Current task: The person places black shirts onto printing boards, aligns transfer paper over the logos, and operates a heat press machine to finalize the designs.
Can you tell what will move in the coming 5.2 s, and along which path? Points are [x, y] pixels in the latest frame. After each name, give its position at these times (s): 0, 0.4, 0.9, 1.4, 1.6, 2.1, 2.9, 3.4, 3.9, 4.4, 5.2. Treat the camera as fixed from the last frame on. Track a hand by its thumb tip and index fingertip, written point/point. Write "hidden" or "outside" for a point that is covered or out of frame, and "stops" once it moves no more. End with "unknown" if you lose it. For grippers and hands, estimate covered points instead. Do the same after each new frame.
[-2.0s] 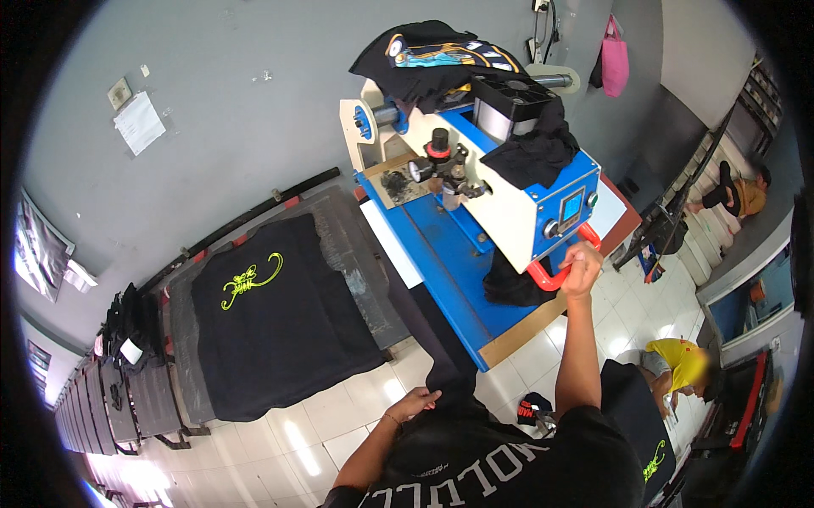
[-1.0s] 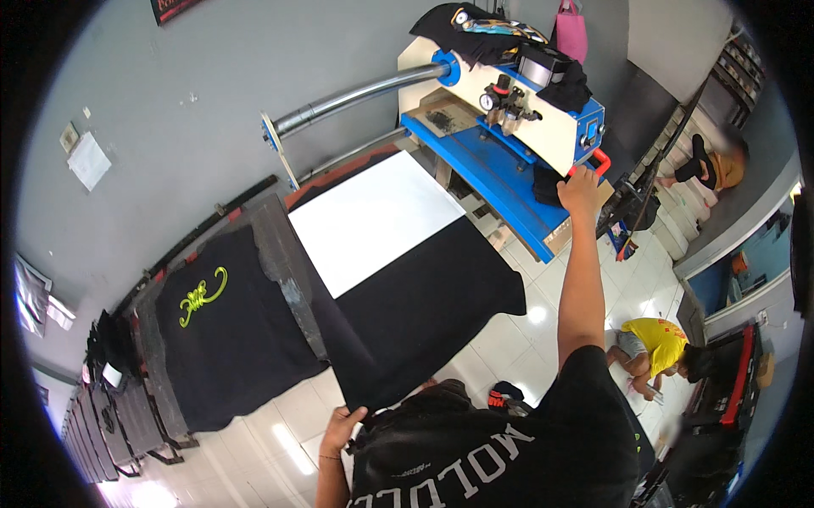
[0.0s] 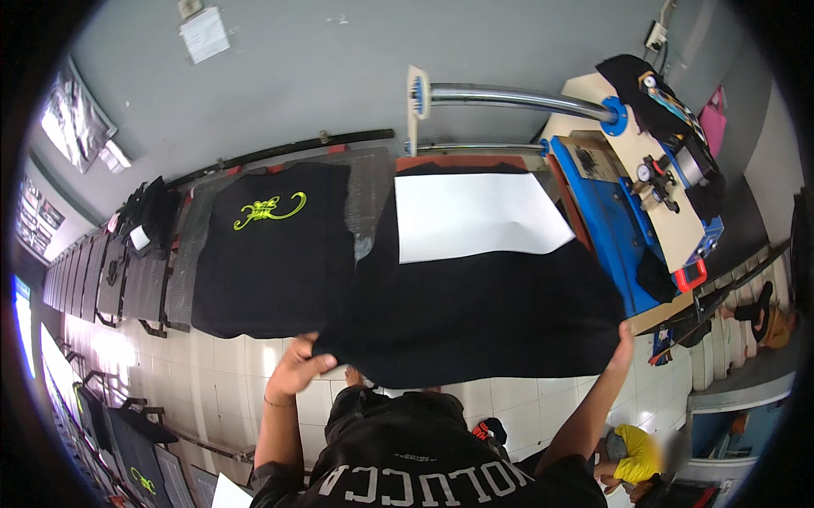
black shirt with neon logo: [473, 279] [309, 265] [236, 165] [240, 261] [256, 270] [261, 273] [347, 269] stops
white paper sheet: [477, 216] [392, 205] [297, 196] [230, 193] [246, 211] [249, 216] [298, 219] stops
black shirt with neon logo: [568, 464] [568, 464] [568, 464] [568, 464] [568, 464] [568, 464] [568, 464] outside outside outside [642, 244]
left hand: [333, 360]/[326, 365] [99, 247]/[107, 234] [103, 161]/[113, 158] [172, 316]/[181, 318] [199, 333]/[205, 337] [205, 342]/[212, 344] [311, 383]/[315, 384] [478, 446]/[469, 443] [518, 487]/[511, 489] [540, 480]/[565, 474] [531, 84]/[499, 87]
right hand: [621, 322]/[614, 309] [588, 99]/[561, 94] [336, 27]/[336, 33] [348, 288]/[352, 288] [366, 316]/[373, 322] [368, 329]/[377, 338] [467, 468]/[480, 466] [489, 492]/[491, 497] outside outside unknown

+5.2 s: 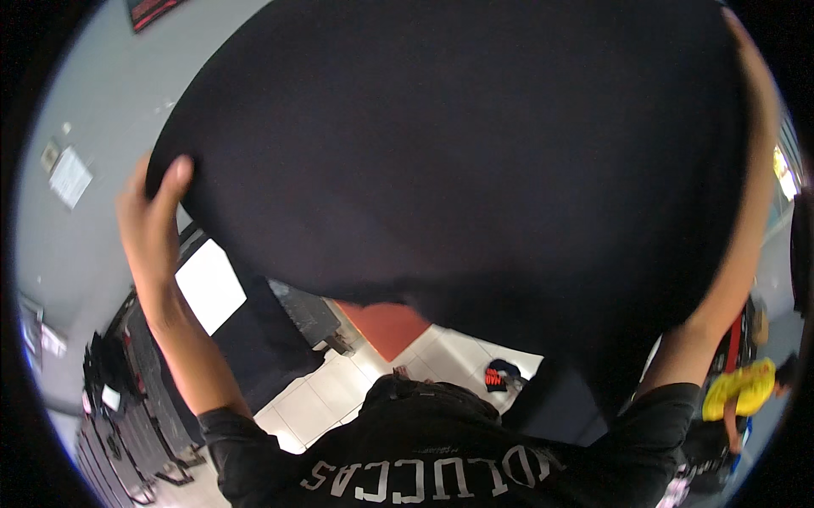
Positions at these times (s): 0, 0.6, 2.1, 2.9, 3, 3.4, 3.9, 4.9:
blue and cream heat press head with red handle: [477, 107] [477, 107] [477, 107] [477, 107] [477, 107] [477, 107] [514, 93] [465, 118]
black shirt with neon logo: [458, 159] [368, 66] [425, 230] stops
white paper sheet: hidden hidden outside [291, 403] [309, 287] [411, 171] [401, 166] [376, 189]
left hand: [195, 162]/[192, 170] [139, 165]/[137, 157] outside [330, 362]/[318, 357] [358, 273]/[352, 268] [419, 219]/[417, 202] [404, 213]/[404, 198] [539, 182]/[518, 145]
right hand: [711, 48]/[708, 44] [600, 25]/[587, 22] [529, 255]/[536, 256] [522, 270]/[523, 267] [528, 262]/[528, 261] [572, 186]/[568, 185] [558, 129]/[564, 121] [562, 138]/[562, 116]

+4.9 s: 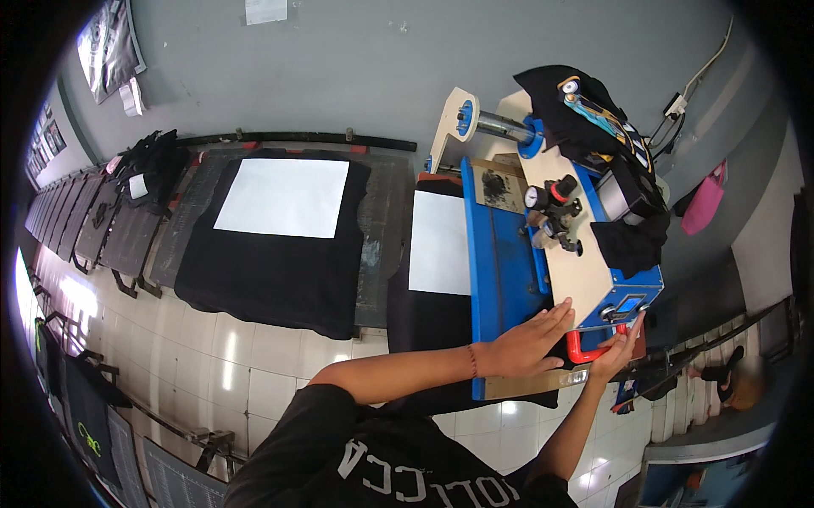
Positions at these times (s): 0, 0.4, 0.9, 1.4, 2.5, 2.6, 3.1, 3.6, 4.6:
blue and cream heat press head with red handle: [549, 248] [521, 245] [525, 245] [533, 243] stops
white paper sheet: [284, 198] [284, 198] [284, 198] [284, 198] [293, 184] [302, 188] [346, 189] [414, 161] [332, 253]
left hand: [556, 362]/[570, 313] [523, 377]/[534, 315] [481, 369]/[491, 316] [281, 278]/[272, 264] [253, 221]/[241, 209] [254, 221]/[241, 209] [269, 204]/[262, 187] [287, 170]/[285, 156] [356, 281]/[374, 285]
right hand: [621, 335]/[642, 312] [598, 341]/[627, 316] [601, 342]/[630, 319] [601, 363]/[622, 349] [284, 201]/[288, 210] [303, 195]/[306, 203] [380, 167]/[381, 176] [466, 112]/[463, 121] [358, 270]/[375, 286]

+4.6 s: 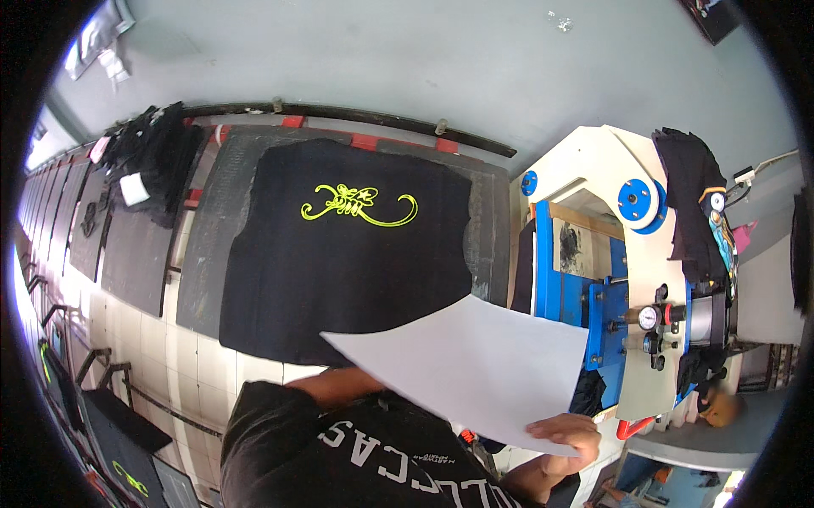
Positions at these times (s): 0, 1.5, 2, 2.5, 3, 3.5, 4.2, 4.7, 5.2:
white paper sheet: [477, 366] outside outside stops
left hand: [435, 322]/[453, 323] outside outside outside [411, 264]/[409, 256] [409, 257]/[407, 254] [441, 322]/[442, 299] [336, 262]/[340, 253] [330, 258]/[337, 253]
right hand: [559, 442]/[555, 436] [463, 442]/[460, 416] [469, 442]/[471, 413] [535, 440]/[535, 422] [651, 419]/[647, 410] stops

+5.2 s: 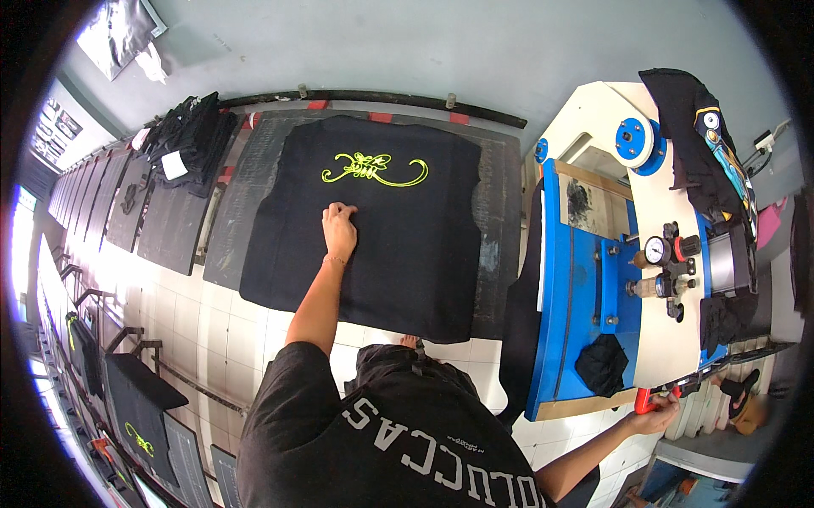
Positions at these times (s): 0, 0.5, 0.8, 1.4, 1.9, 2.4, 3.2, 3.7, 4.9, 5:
black shirt with neon logo: [521, 324] [521, 324] [521, 324] [521, 324] [521, 324] [466, 312] [421, 305] [336, 331] [207, 209] [216, 215]
white paper sheet: [541, 250] [541, 250] [541, 250] [541, 250] [541, 250] [541, 250] [448, 238] [386, 271] [243, 135] [247, 149]
left hand: [347, 220]/[354, 216] [374, 235]/[364, 218] [434, 247]/[425, 223] [424, 185]/[402, 170] [446, 294]/[448, 282] [371, 345]/[381, 347] [300, 362]/[309, 360] [185, 295]/[197, 268] [151, 225]/[160, 225] [165, 239]/[173, 241]
right hand: [676, 405]/[670, 394] [673, 406]/[670, 394] [672, 409]/[667, 397] [648, 411]/[644, 401] [662, 392]/[654, 386] [659, 376]/[663, 378] [525, 401]/[505, 395] [620, 425]/[621, 379] [293, 275]/[302, 274] [302, 287]/[303, 295]

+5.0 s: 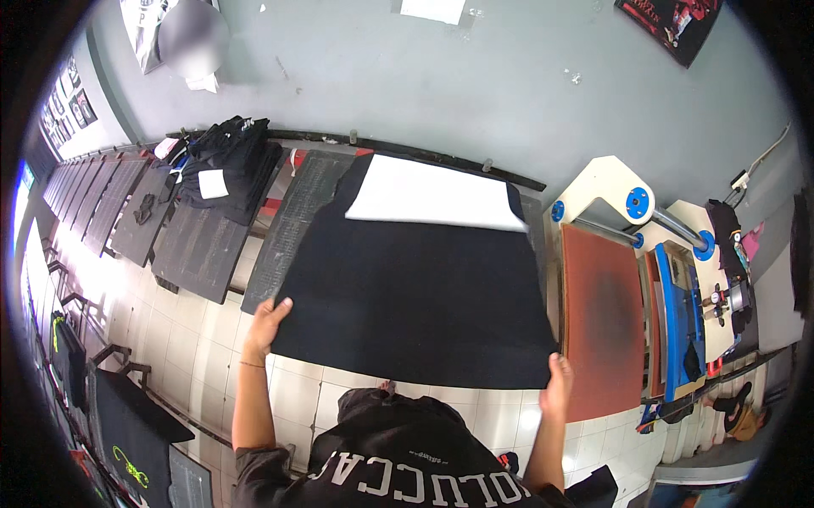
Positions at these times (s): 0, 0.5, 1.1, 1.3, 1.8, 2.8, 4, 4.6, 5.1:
black shirt with neon logo: [417, 277] [415, 289] [448, 301] [474, 312] stops
white paper sheet: [436, 194] [428, 227] [453, 237] stops
black shirt with neon logo: [593, 488] [593, 488] [593, 488] [593, 488] outside outside [665, 507] [682, 335] [685, 220]
left hand: [289, 299]/[297, 301] [306, 325]/[310, 328] [304, 351]/[297, 358] [314, 358]/[314, 358] [479, 401]/[472, 399] [575, 488]/[575, 489] [617, 490]/[633, 489] [718, 269]/[702, 259] [761, 234]/[771, 199]
right hand: [555, 354]/[551, 361] [512, 374]/[512, 380] [507, 380]/[512, 387] [515, 409]/[520, 412] [541, 487]/[541, 488] [576, 506]/[571, 504] [638, 507]/[642, 502] unknown

